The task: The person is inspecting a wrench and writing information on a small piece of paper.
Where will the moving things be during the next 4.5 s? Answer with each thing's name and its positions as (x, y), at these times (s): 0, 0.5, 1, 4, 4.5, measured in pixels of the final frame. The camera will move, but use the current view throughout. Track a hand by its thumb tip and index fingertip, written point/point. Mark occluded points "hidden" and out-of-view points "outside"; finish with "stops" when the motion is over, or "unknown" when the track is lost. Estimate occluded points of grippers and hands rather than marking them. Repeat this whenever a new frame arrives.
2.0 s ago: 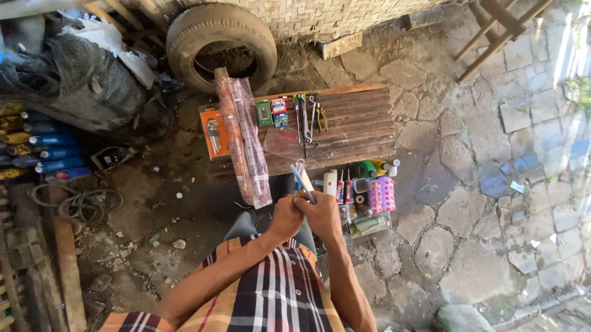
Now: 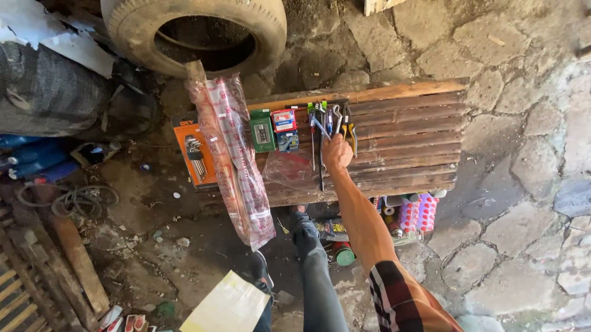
pale yellow paper slip: hidden hidden (235, 264) (280, 329) outside
blue pen: (321, 128) (322, 127) (363, 215) hidden outside
right hand: (326, 138)/(335, 143) (326, 139)/(335, 144) (364, 218)/(367, 227) unknown

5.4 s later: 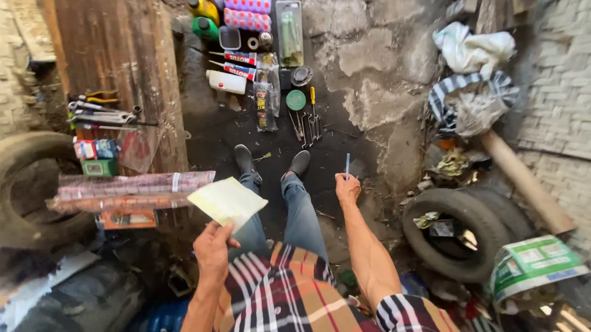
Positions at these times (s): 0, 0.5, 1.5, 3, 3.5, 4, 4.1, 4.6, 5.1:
pale yellow paper slip: (228, 202) (264, 204) (285, 206) (243, 148) (264, 162) (307, 179) (309, 179) (298, 186) (327, 185)
blue pen: (347, 166) (328, 159) (308, 145) (380, 163) (422, 229) (334, 232) (330, 228) (377, 214) (385, 210)
clear-handled screwdriver with red cap: (295, 126) (295, 126) (295, 126) (355, 156) (372, 248) (319, 238) (313, 240) (297, 222) (294, 231)
left hand: (230, 225)/(231, 220) (262, 225)/(262, 224) (283, 222)/(282, 220) (248, 168)/(253, 165) (263, 187)/(269, 174) (307, 209)/(320, 204) (307, 210)/(321, 205) (287, 208)/(303, 201) (279, 212)/(307, 223)
right hand: (338, 173)/(340, 174) (322, 165)/(324, 166) (308, 150)/(312, 151) (366, 176)/(368, 173) (398, 233)/(396, 223) (317, 248)/(327, 229) (311, 245)/(322, 226) (357, 222)/(346, 230) (349, 213)/(348, 226)

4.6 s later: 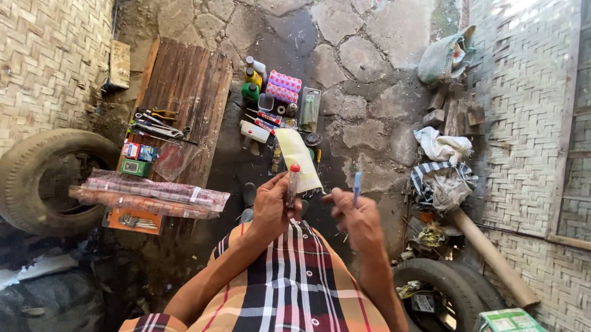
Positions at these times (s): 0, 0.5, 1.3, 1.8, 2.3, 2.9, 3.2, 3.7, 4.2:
pale yellow paper slip: (298, 159) (320, 165) (303, 166) (303, 163) (298, 168) stops
blue pen: (356, 188) (362, 189) (380, 227) (358, 215) (355, 215) (352, 213) (353, 212) (358, 211) (369, 212)
left hand: (286, 174)/(299, 174) (281, 172)/(300, 189) (304, 187)/(309, 195) stops
right hand: (340, 192)/(330, 204) (334, 190)/(332, 202) (374, 205)/(343, 200) (340, 194)/(326, 189) (321, 195)/(320, 189) (320, 193)/(319, 188) (321, 194)/(319, 188) (324, 192)/(323, 187) (332, 192)/(327, 189)

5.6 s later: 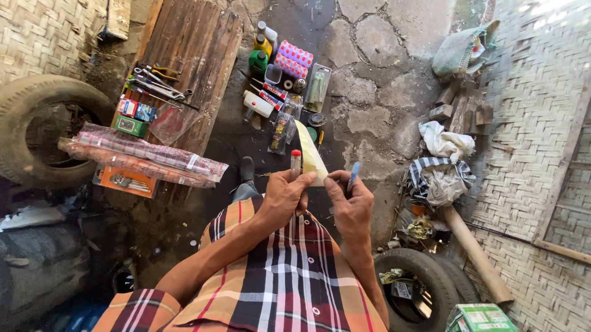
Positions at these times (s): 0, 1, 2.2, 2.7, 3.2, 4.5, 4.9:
pale yellow paper slip: (311, 155) (329, 190) (332, 191) (332, 191) (333, 197) (299, 135) (282, 128)
blue pen: (353, 179) (305, 160) (315, 144) (321, 140) (318, 147) (330, 163) (291, 179)
clear-handled screwdriver with red cap: (295, 166) (312, 171) (311, 170) (310, 167) (310, 166) (280, 145) (262, 138)
left hand: (312, 173)/(315, 183) (324, 184)/(323, 194) (324, 182)/(325, 192) (324, 182)/(323, 191) (320, 181)/(321, 190) (299, 152)/(300, 158) (284, 142)/(285, 144)
right hand: (328, 180)/(329, 177) (319, 178)/(322, 170) (313, 174)/(319, 162) (314, 168)/(319, 161) (307, 179)/(319, 170) (317, 172)/(317, 174) (280, 191)/(289, 197)

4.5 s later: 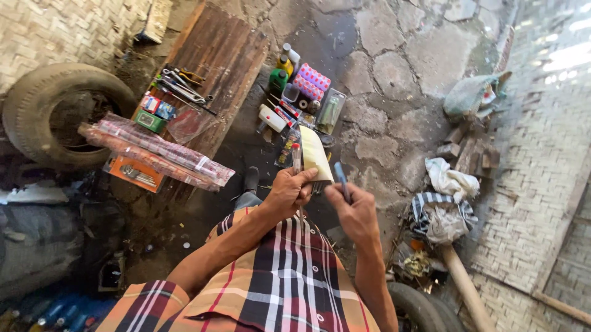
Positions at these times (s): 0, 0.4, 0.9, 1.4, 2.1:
pale yellow paper slip: (315, 154) (300, 146) (263, 136) (185, 135) (116, 161)
blue pen: (343, 182) (305, 194) (286, 192) (278, 172) (220, 122)
clear-handled screwdriver with red cap: (296, 161) (281, 154) (258, 169) (239, 156) (189, 111)
left hand: (313, 170)/(314, 175) (300, 159)/(301, 161) (264, 147)/(270, 146) (188, 147)/(194, 145) (113, 172)/(121, 169)
right hand: (330, 190)/(329, 192) (294, 204)/(301, 211) (275, 204)/(281, 207) (266, 187)/(272, 188) (211, 138)/(217, 139)

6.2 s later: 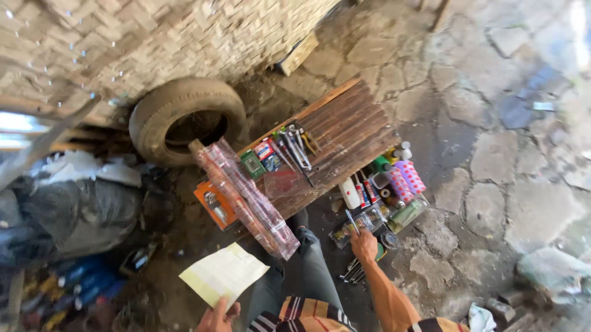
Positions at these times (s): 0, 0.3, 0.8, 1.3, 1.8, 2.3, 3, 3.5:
pale yellow paper slip: (223, 275) (218, 255) (219, 267) (266, 278) (317, 318) (316, 323) (293, 311) (252, 315)
blue pen: (352, 221) (373, 255) (378, 329) outside outside outside (345, 279) (343, 264)
left hand: (220, 296)/(224, 291) (214, 284)/(217, 278) (220, 283)/(226, 275) (263, 297)/(267, 290) outside/(314, 326) outside (282, 330)/(278, 329) outside
right hand: (351, 229)/(355, 234) (367, 261)/(369, 268) (368, 329)/outside outside outside outside (338, 282)/(339, 283) (336, 264)/(340, 266)

